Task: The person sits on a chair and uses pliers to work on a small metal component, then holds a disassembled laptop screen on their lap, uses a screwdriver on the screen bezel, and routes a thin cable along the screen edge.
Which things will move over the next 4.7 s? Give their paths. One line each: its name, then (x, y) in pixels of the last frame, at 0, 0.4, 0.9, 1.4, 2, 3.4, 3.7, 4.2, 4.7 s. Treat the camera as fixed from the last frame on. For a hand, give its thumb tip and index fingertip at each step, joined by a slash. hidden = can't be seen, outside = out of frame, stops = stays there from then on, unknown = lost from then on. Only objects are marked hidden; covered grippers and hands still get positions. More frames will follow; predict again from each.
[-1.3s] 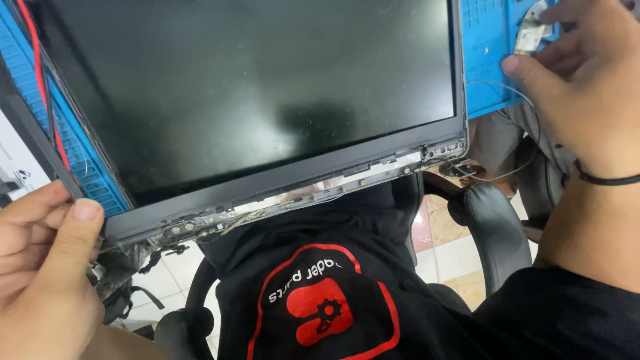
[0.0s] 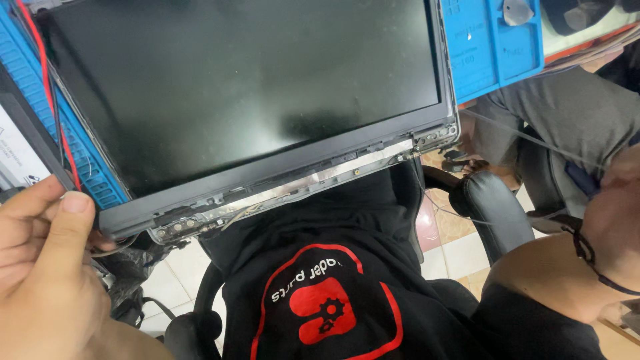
small Wi-Fi card with thin antenna wires: hidden hidden (466, 298) (369, 242) (340, 252) (347, 261) (338, 248) (342, 250) (336, 255)
black plastic screen bezel: (280, 165) (276, 160) (280, 152) (272, 148) (307, 154) stops
left hand: (73, 206)/(61, 190) (68, 200)/(55, 184) (77, 203)/(49, 179) (87, 218)/(55, 204) (339, 271)/(335, 236) (356, 272)/(360, 254) (348, 259)/(351, 243) (353, 261)/(355, 244) (344, 262)/(347, 243)
right hand: (604, 177)/(612, 170) (608, 214)/(607, 206) (450, 326)/(444, 275) (362, 263)/(363, 230) (358, 272)/(376, 241) (432, 177)/(421, 126) (437, 173)/(425, 131) (427, 164)/(418, 152) (417, 152)/(413, 140)

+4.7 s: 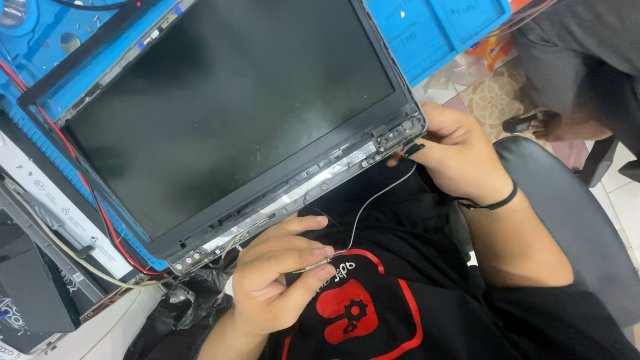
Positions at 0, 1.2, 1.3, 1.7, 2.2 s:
small Wi-Fi card with thin antenna wires: (316, 265) (305, 327) (295, 336) (291, 341) (336, 250)
left hand: (330, 270)/(322, 253) (327, 333)/(310, 316) (317, 343)/(297, 326) (308, 344)/(298, 330) (338, 255)/(339, 241)
right hand: (399, 142)/(390, 131) (395, 209)/(394, 199) (399, 214)/(397, 203) (398, 237)/(386, 210) (396, 137)/(405, 116)

